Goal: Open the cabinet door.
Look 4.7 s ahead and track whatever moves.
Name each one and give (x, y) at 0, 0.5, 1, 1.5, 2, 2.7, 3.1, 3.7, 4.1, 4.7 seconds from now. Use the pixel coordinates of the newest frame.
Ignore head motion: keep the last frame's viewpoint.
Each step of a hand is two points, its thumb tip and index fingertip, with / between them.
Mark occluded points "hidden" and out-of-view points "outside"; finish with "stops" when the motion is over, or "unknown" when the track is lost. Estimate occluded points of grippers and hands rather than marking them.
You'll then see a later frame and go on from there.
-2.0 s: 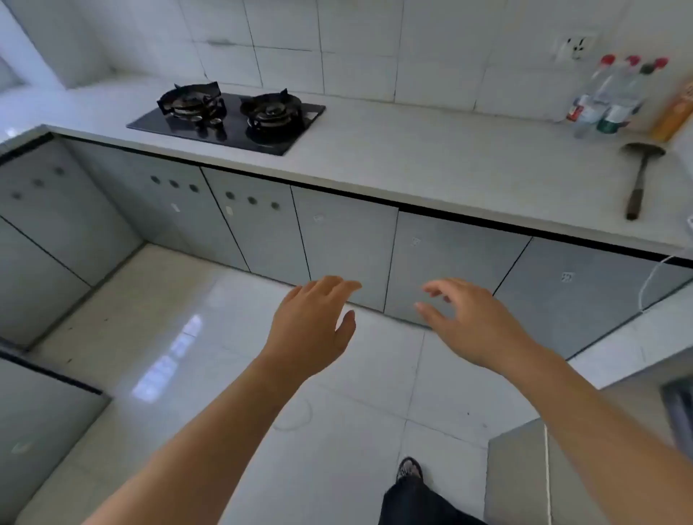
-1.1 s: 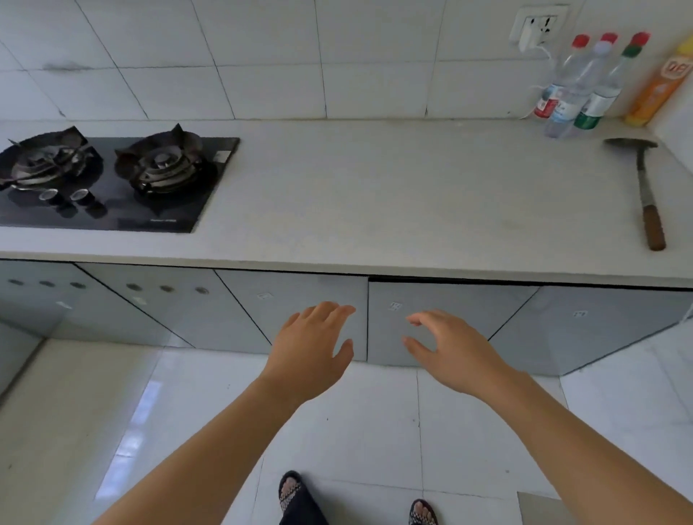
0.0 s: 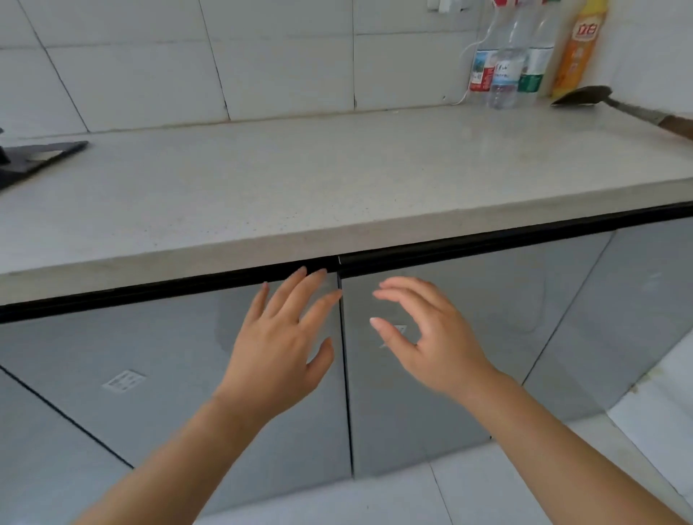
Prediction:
grey cabinet door with black frame: (460, 349) (460, 349) (452, 358) (455, 364) (466, 397) (566, 464) (613, 486) (689, 484) outside (690, 487)
left hand: (329, 339)/(333, 295) (312, 334)/(320, 284) (307, 343)/(308, 281) (309, 348)/(315, 288) (354, 333)/(370, 270) (679, 408)/outside outside outside outside outside
right hand: (376, 316)/(375, 295) (362, 301)/(372, 266) (343, 301)/(360, 265) (349, 319)/(371, 287) (388, 382)/(410, 342) outside outside outside outside outside

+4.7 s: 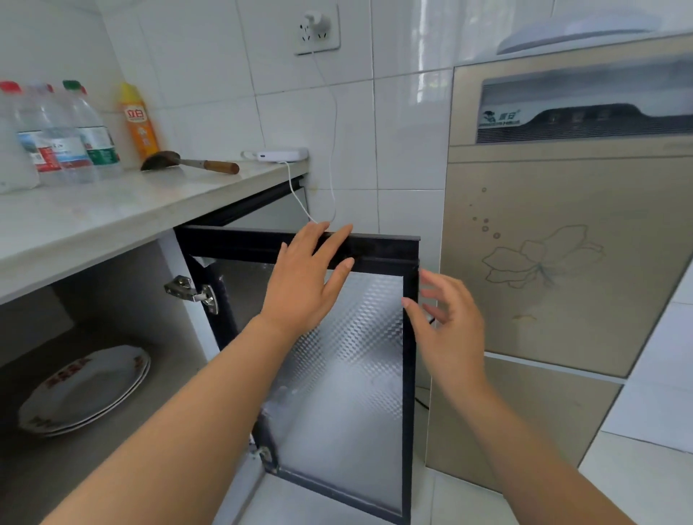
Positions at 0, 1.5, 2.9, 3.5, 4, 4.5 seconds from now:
grey cabinet door with black frame: (325, 373) (218, 421) stops
left hand: (347, 258)/(344, 225) outside unknown
right hand: (405, 297)/(416, 268) outside outside outside outside unknown

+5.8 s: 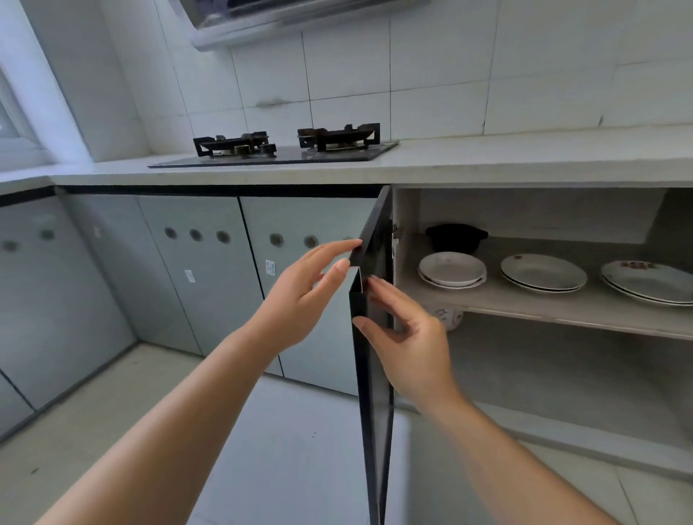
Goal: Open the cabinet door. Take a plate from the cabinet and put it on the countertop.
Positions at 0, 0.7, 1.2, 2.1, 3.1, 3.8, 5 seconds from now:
grey cabinet door with black frame: (375, 373) (354, 358) (353, 356) (384, 279) stops
stack of white plates with pink flowers: (452, 270) (452, 270) (452, 270) (452, 270) (452, 270) (452, 270) (460, 282)
left hand: (346, 259)/(364, 240) (313, 243)/(333, 233) (454, 223)/(449, 204) (566, 301)/(551, 286) (455, 276)/(448, 271) (432, 269)/(421, 262) (433, 283)/(435, 274)
right hand: (355, 323)/(369, 277) (369, 311)/(377, 272) (501, 282)/(498, 258) (610, 317)/(602, 300) (491, 277)/(493, 272) (469, 269)/(478, 260) (487, 282)/(484, 273)

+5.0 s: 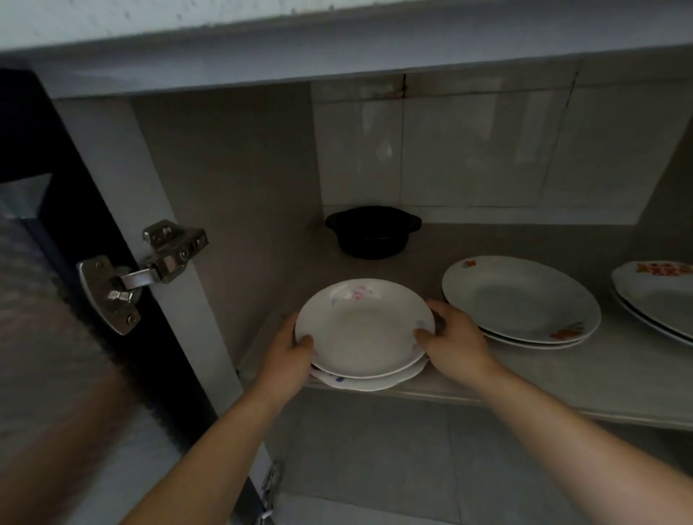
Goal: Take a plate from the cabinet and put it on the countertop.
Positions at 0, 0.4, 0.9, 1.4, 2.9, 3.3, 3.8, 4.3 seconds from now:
stack of white plates with pink flowers: (365, 330) (366, 337) (366, 339) (385, 379) hidden hidden hidden hidden
left hand: (309, 338)/(316, 314) (310, 347)/(318, 315) (309, 349)/(318, 315) (310, 396)/(321, 338) unknown
right hand: (415, 329)/(411, 308) (419, 337)/(415, 308) (421, 344)/(413, 314) (453, 384)/(441, 335) unknown

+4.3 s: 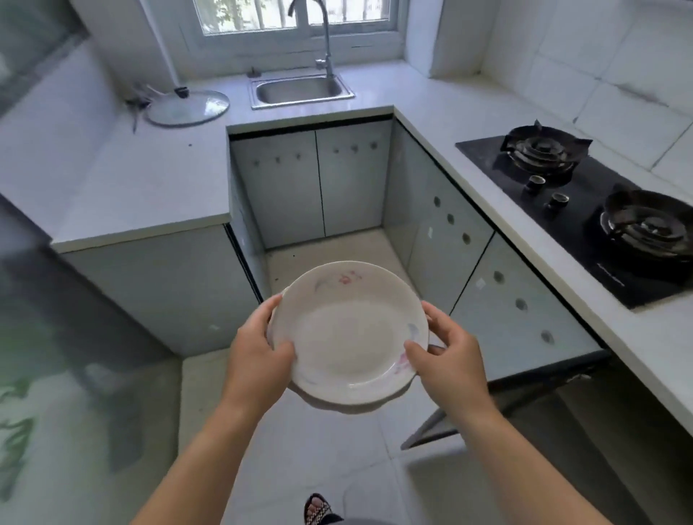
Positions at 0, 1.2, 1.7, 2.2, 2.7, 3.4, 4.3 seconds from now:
stack of white plates with pink flowers: (349, 333) (362, 147) (369, 103) (390, 83) (422, 75) (451, 66) (475, 72)
left hand: (286, 344)/(291, 291) (327, 138)/(335, 114) (340, 90)/(345, 73) (365, 70)/(374, 57) (402, 64)/(411, 51) (431, 54)/(441, 47) (460, 59)/(467, 53)
right hand: (408, 346)/(413, 301) (390, 142)/(399, 125) (388, 98)/(398, 85) (405, 76)/(411, 60) (439, 70)/(444, 54) (465, 61)/(472, 45) (487, 69)/(495, 62)

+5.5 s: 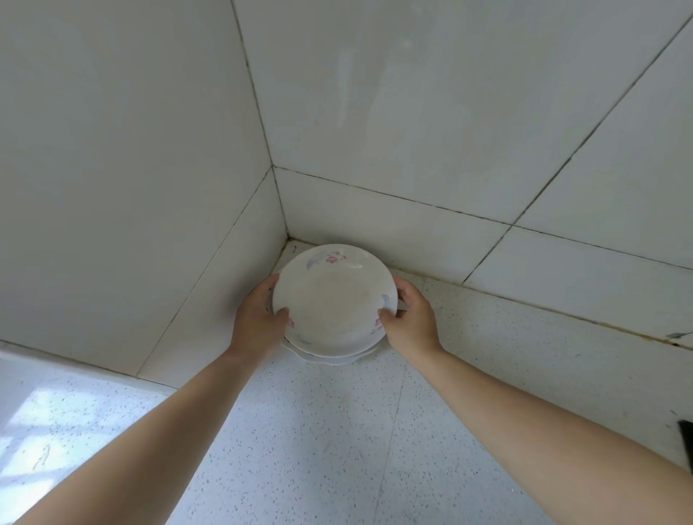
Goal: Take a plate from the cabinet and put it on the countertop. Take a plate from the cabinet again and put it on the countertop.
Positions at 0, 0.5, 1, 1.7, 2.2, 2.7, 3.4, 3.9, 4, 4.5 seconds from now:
left hand: (283, 311)/(281, 274) (294, 314)/(284, 277) (295, 354)/(276, 306) outside unknown
right hand: (384, 313)/(384, 281) (378, 311)/(385, 280) (390, 346)/(405, 323) unknown

